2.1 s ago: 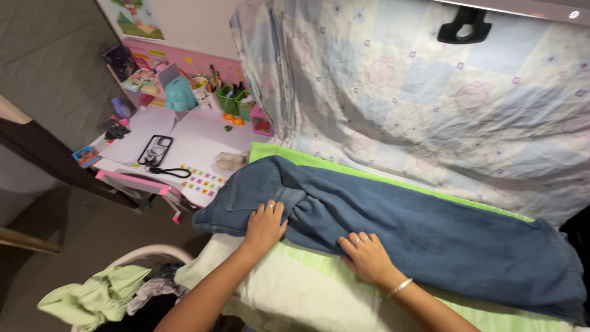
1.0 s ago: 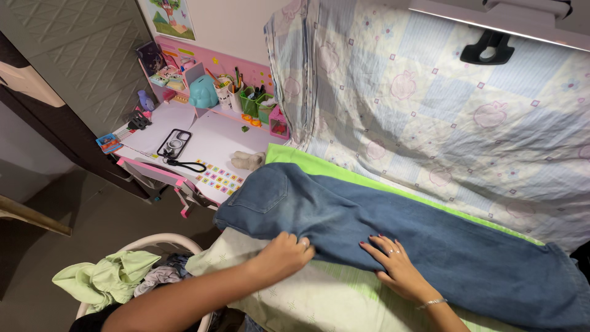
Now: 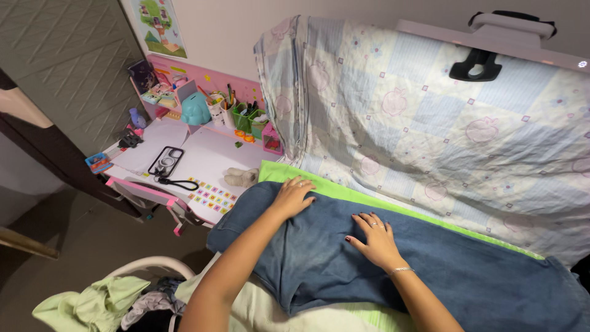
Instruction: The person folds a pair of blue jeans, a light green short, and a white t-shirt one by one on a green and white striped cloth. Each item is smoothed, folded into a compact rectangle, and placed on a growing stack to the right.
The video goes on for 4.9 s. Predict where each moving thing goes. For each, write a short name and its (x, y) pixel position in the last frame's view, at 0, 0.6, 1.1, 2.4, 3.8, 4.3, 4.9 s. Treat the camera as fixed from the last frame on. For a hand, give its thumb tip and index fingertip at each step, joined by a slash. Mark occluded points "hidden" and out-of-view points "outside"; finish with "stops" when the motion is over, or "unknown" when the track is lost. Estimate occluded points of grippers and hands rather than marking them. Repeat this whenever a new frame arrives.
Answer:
blue jeans: (392, 256) (370, 249) (345, 247) (366, 257) (331, 261) (342, 257) (340, 258)
left hand: (312, 203)/(313, 193) (235, 207)/(228, 203) (211, 226)/(222, 227) (316, 307)/(330, 286) (504, 323)/(523, 314) (521, 324)/(540, 314) (532, 326)/(528, 306)
right hand: (346, 242)/(353, 216) (342, 258)/(334, 234) (262, 276)/(256, 239) (465, 328)/(453, 299) outside outside outside

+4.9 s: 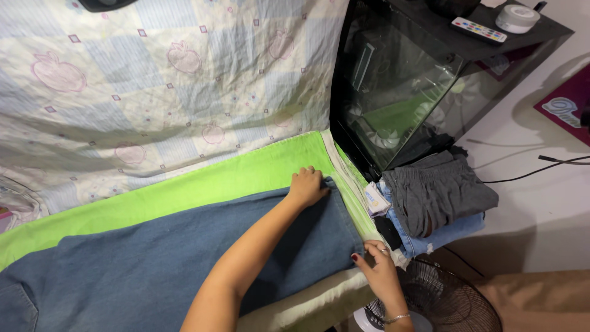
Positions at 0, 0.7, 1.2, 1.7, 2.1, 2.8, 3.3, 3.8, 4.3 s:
blue jeans: (175, 267) (174, 272) (172, 267) (175, 277) (166, 280) (166, 279) (174, 277) (170, 273) (170, 278)
left hand: (329, 189)/(321, 178) (327, 177)/(321, 170) (317, 182)/(315, 173) (308, 160)/(318, 164) (303, 189)/(303, 172) (295, 198)/(293, 182) (320, 180)/(315, 172) (312, 179)/(309, 171) (295, 189)/(295, 173)
right hand: (353, 256)/(363, 248) (355, 255)/(358, 245) (345, 254)/(356, 239) (363, 241)/(373, 225) (317, 259)/(318, 237) (337, 256)/(353, 235) (365, 240)/(380, 227) (340, 246)/(344, 231) (313, 265)/(318, 249)

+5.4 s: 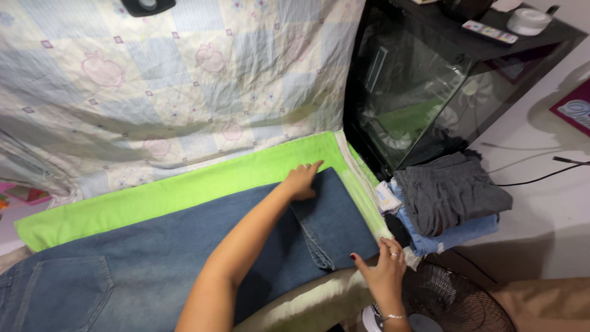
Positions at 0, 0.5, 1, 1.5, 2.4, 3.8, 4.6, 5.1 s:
blue jeans: (184, 258) (179, 268) (179, 272) (153, 284) (150, 281) (176, 280) (131, 297) (133, 297)
left hand: (314, 193)/(321, 163) (307, 184)/(306, 172) (297, 183)/(304, 175) (255, 176)/(265, 183) (278, 212)/(288, 203) (250, 275)/(238, 247) (183, 255)/(189, 228) (172, 262)/(154, 241)
right hand: (355, 257)/(380, 242) (327, 259)/(363, 236) (331, 263)/(355, 241) (286, 289)/(267, 280) (270, 258)/(278, 223) (282, 222)/(279, 204) (203, 256)/(211, 215) (185, 281)/(189, 239)

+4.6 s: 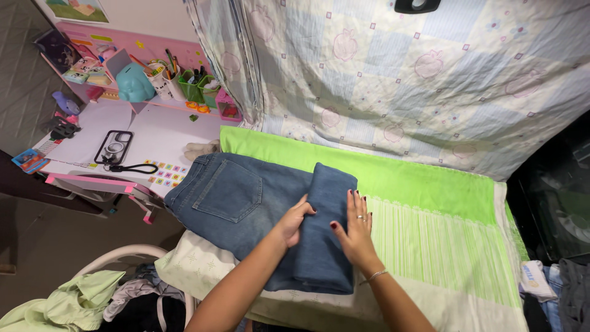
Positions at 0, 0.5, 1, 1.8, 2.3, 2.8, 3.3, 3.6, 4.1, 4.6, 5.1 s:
blue jeans: (267, 219) (262, 220) (263, 220) (265, 223) (259, 214) (343, 229) (359, 241) (358, 240) (351, 241) (345, 238) (341, 230)
left hand: (315, 212)/(323, 192) (299, 211)/(291, 187) (319, 245)/(309, 208) (303, 299)/(307, 260) (271, 271)/(285, 253) (365, 307)/(378, 292) outside/(403, 300) (407, 317)/(417, 295) (398, 323)/(408, 288) outside/(444, 311) (374, 288)/(396, 265)
right hand: (331, 222)/(351, 192) (300, 232)/(317, 201) (313, 211)/(314, 186) (322, 191)/(328, 179) (310, 189)/(313, 175) (420, 192)/(424, 173) (453, 231)/(457, 223) (449, 232)/(454, 221) (409, 238)/(411, 210) (451, 237)/(461, 236) (436, 195)/(433, 183)

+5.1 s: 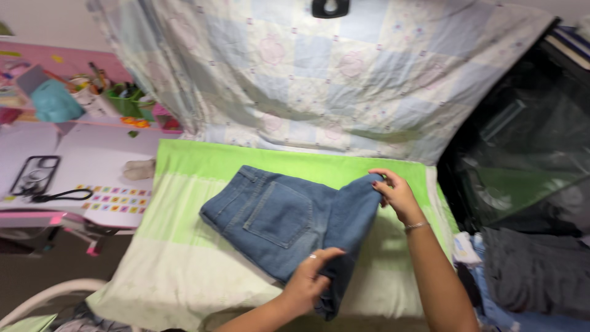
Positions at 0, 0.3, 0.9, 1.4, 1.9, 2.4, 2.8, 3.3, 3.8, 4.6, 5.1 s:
blue jeans: (290, 231) (275, 229) (279, 229) (278, 230) (276, 231) (285, 234) (282, 234) (262, 209) (251, 211) (275, 220) (295, 257)
left hand: (323, 281)/(339, 255) (276, 273)/(282, 246) (318, 269)/(313, 235) (280, 255)/(272, 232) (305, 269)/(299, 236) (290, 310)/(305, 280) (233, 262)/(249, 260) (188, 208)/(212, 205) (256, 257)/(248, 214) (249, 218)/(264, 196) (296, 282)/(298, 272)
right hand: (374, 184)/(370, 174) (309, 180)/(313, 173) (298, 211)/(296, 186) (296, 184)/(304, 171) (318, 194)/(317, 178) (346, 212)/(334, 198) (339, 244)/(330, 222) (309, 176)/(310, 181) (267, 220)/(258, 190) (307, 170)/(307, 135) (301, 272)/(288, 246)

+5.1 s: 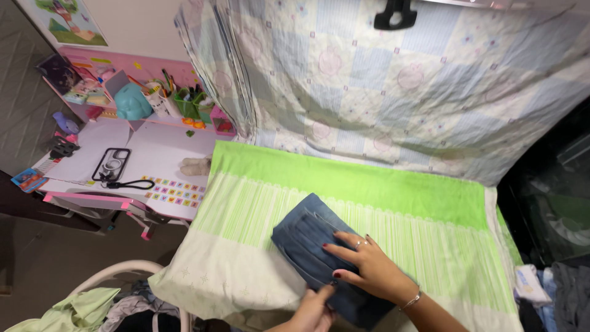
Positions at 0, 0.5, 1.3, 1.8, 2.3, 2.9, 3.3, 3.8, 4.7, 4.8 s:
blue jeans: (332, 258) (345, 255) (434, 280) outside outside hidden hidden hidden hidden hidden
light green shorts: (63, 314) (63, 314) (63, 314) (63, 314) (63, 314) (63, 314) (63, 314) (57, 312) (230, 224) (256, 213)
left hand: (330, 283)/(332, 274) (309, 236)/(301, 184) (393, 267)/(386, 226) outside/(587, 274) (589, 301)/(552, 269) (295, 255)/(281, 225) (177, 275)/(157, 264) (102, 307)/(82, 308) (226, 202)/(217, 180) (253, 192)/(244, 170)
right hand: (339, 275)/(328, 246) (375, 276)/(393, 245) (479, 325)/(520, 291) outside outside (348, 238)/(344, 206) (209, 258)/(193, 234) (165, 276)/(146, 260) (274, 214)/(264, 199) (296, 206)/(290, 187)

